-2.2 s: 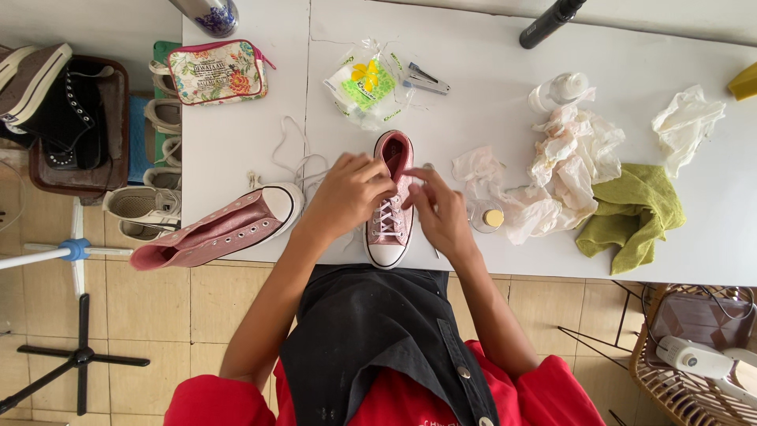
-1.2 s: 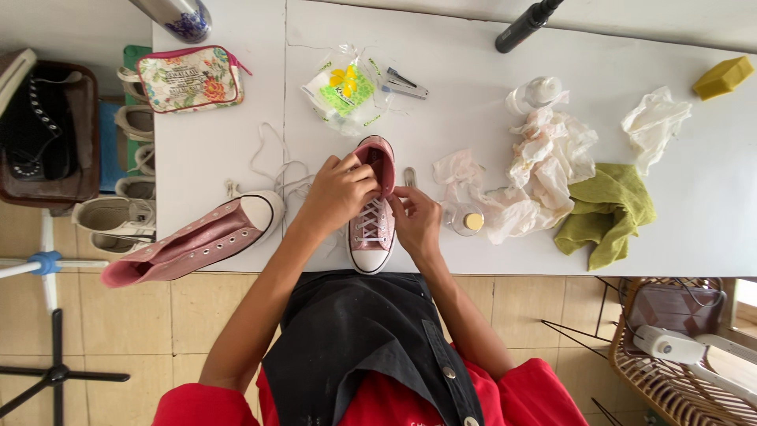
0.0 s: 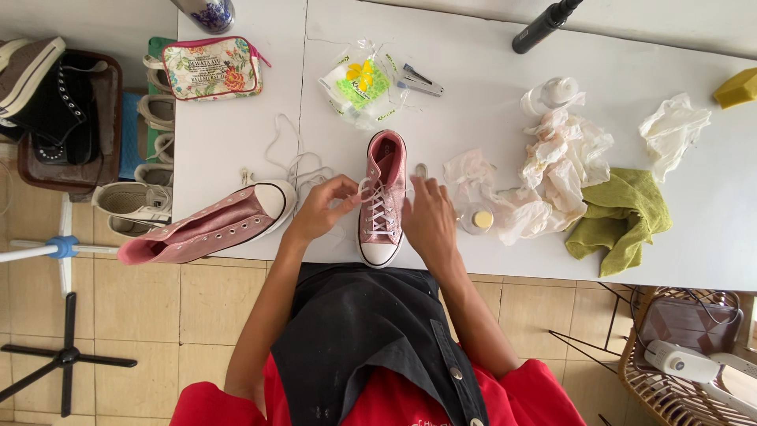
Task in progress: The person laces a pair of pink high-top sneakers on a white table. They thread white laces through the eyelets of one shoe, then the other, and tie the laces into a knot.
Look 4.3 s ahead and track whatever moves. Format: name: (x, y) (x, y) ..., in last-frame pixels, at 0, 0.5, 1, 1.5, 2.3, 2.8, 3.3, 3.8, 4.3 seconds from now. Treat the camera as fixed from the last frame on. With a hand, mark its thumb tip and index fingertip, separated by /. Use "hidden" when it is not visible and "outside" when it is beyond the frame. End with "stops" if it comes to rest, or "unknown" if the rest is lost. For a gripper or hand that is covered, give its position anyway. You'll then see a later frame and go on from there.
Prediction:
white shoelace: (380, 206) (377, 205) (383, 249) (397, 272) (391, 274) (393, 276) (381, 250) (376, 209) (373, 206)
left hand: (363, 199)/(362, 195) (344, 219)/(352, 216) (330, 157)/(349, 213) (491, 99)/(459, 53) (486, 109)/(455, 68) (492, 110)/(465, 75) (327, 361)/(340, 348) (385, 189)/(370, 162) (368, 184)/(366, 167)
right hand: (408, 202)/(411, 182) (426, 204)/(423, 205) (469, 186)/(453, 174) (510, 66)/(530, 43) (501, 65)/(511, 58) (504, 80)/(515, 76) (536, 110)/(522, 103) (390, 189)/(391, 190) (374, 176)/(375, 178)

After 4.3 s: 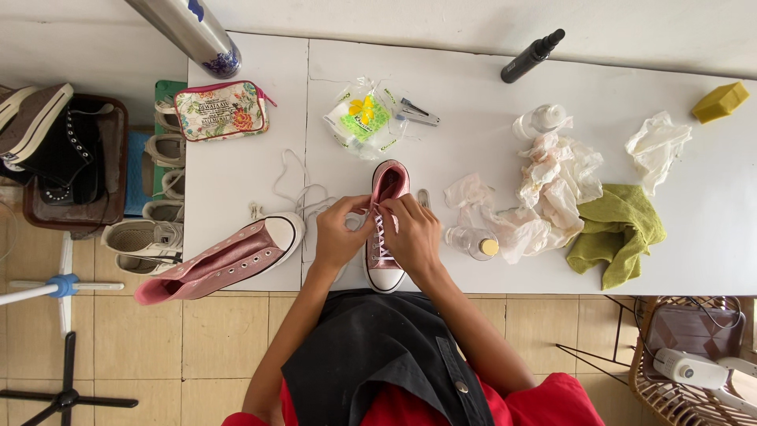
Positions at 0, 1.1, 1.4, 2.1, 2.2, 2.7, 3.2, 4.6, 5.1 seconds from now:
white shoelace: (382, 234) (385, 234) (385, 234) (384, 228) (384, 227) (386, 231) (367, 225) (390, 240) (388, 232)
left hand: (376, 213)/(373, 197) (350, 268)/(352, 267) (376, 206)/(375, 203) (344, 218)/(342, 222) (337, 212)/(336, 215) (381, 218)/(376, 199) (366, 220)/(367, 200) (404, 255)/(405, 225) (384, 196)/(387, 202)
right hand: (381, 206)/(382, 208) (395, 221)/(387, 202) (399, 202)/(395, 202) (406, 220)/(406, 212) (402, 219)/(399, 211) (405, 217)/(401, 208) (370, 219)/(367, 213) (397, 235)/(395, 235) (412, 191)/(400, 201)

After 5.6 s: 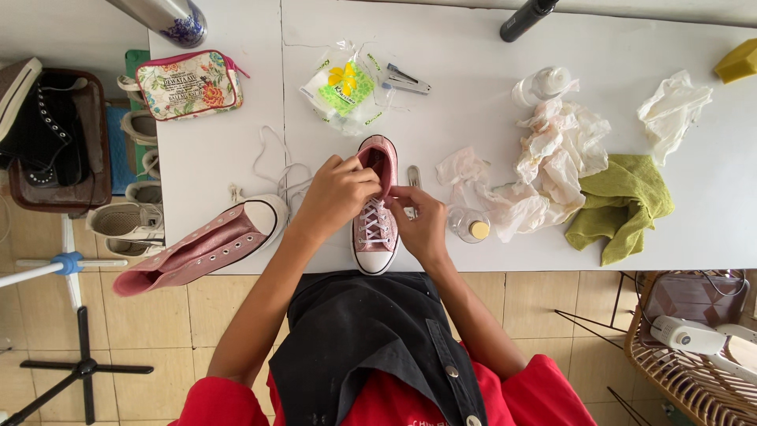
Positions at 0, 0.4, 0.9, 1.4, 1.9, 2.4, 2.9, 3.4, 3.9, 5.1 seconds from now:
white shoelace: (373, 220) (372, 222) (372, 222) (373, 226) (375, 227) (370, 219) (372, 224) (371, 222) (367, 273) (373, 314)
left hand: (374, 182)/(374, 193) (378, 186)/(373, 196) (378, 192)/(376, 195) (375, 199)/(372, 195) (375, 201)/(371, 197) (341, 217)/(337, 218) (337, 202)/(346, 177) (334, 218)/(339, 212) (308, 212)/(317, 254) (407, 192)/(403, 179)
right hand: (386, 198)/(387, 190) (391, 196)/(389, 194) (390, 199)/(390, 197) (404, 215)/(400, 215) (405, 236)/(408, 246) (379, 203)/(384, 192) (402, 218)/(411, 192) (414, 217)/(414, 221) (429, 208)/(413, 204) (443, 144)/(449, 126)

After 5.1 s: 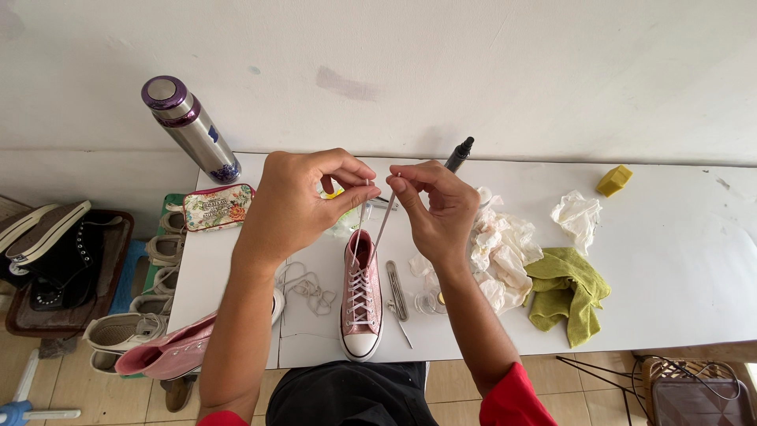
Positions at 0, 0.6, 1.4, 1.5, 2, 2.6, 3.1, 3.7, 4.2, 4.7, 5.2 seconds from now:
left hand: (375, 188)/(372, 178) (379, 186)/(376, 177) (410, 225)/(395, 155) (390, 207)/(388, 189) (375, 228)/(380, 231) (344, 270)/(338, 270) (249, 259)/(247, 262) (348, 291)/(347, 280) (322, 271)/(319, 273) (319, 260)/(323, 260) (349, 264)/(350, 257)
right hand: (392, 176)/(395, 168) (392, 175)/(394, 167) (384, 195)/(379, 191) (398, 195)/(401, 186) (382, 223)/(383, 234) (384, 260)/(376, 259) (424, 281)/(434, 301) (362, 293)/(365, 291) (386, 273)/(385, 279) (367, 292)/(374, 298) (349, 279)/(356, 257)

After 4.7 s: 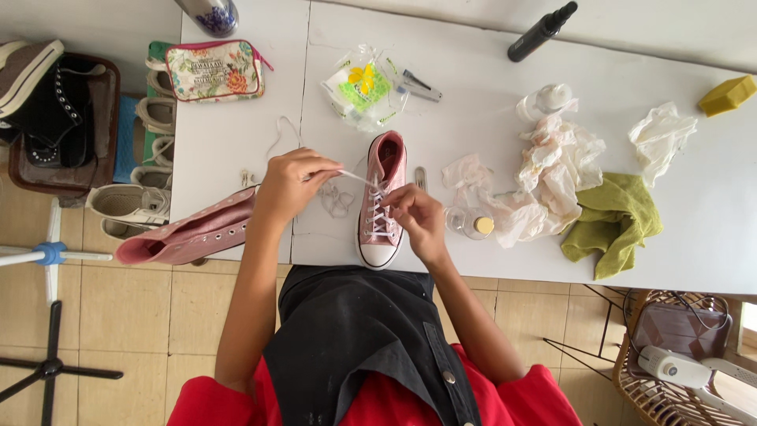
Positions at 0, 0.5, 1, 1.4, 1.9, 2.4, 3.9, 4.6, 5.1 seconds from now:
pink high-top sneaker: (195, 231) (195, 231) (195, 231) (195, 231) (195, 231) (195, 231) (210, 257) (264, 219) (313, 184)
white shoelace: (377, 201) (380, 202) (380, 197) (380, 201) (380, 190) (382, 185) (375, 196) stops
white shoelace: (332, 196) (332, 196) (332, 196) (332, 196) (332, 196) (332, 196) (332, 196) (300, 175) (263, 242)
left hand: (337, 167)/(343, 169) (376, 183)/(379, 175) (392, 176)/(396, 159) (387, 175)/(390, 175) (391, 166)/(393, 155) (379, 141)/(376, 145) (239, 254)/(205, 269) (259, 236)/(250, 187) (260, 229)/(281, 203)
right hand: (393, 213)/(399, 220) (373, 195)/(384, 169) (402, 169)/(397, 164) (394, 164)/(397, 155) (392, 175)/(399, 147) (387, 179)/(392, 185) (246, 283)/(271, 231) (315, 182)/(317, 182) (284, 247)/(273, 233)

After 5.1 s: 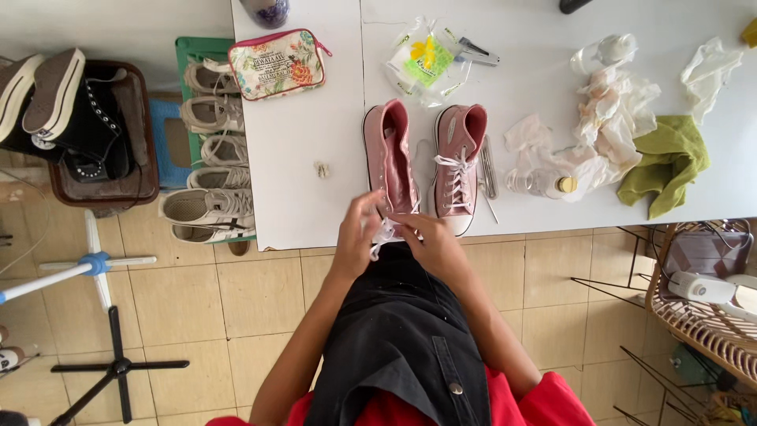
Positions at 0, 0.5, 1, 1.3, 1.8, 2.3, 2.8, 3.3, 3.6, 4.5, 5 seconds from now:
white shoelace: (389, 228) (387, 240) (397, 222) (388, 206) (382, 208) (387, 200) (368, 192) (350, 185) (352, 186) (350, 189) (393, 203)
left hand: (378, 216)/(381, 188) (367, 215)/(374, 227) (344, 216)/(343, 191) (407, 257)/(396, 213) (301, 195)/(294, 199) (374, 191)/(371, 190) (398, 211)/(385, 221) (418, 213)/(411, 212) (423, 216)/(413, 214) (414, 198)/(412, 198) (376, 157)/(354, 103)
right hand: (399, 229)/(388, 218) (459, 224)/(460, 225) (426, 205)/(422, 207) (385, 245)/(385, 239) (469, 214)/(465, 208) (427, 209)/(421, 202) (432, 203)/(429, 200) (432, 199)/(431, 186) (424, 203)/(418, 199) (414, 210)/(420, 196) (415, 209)/(422, 196)

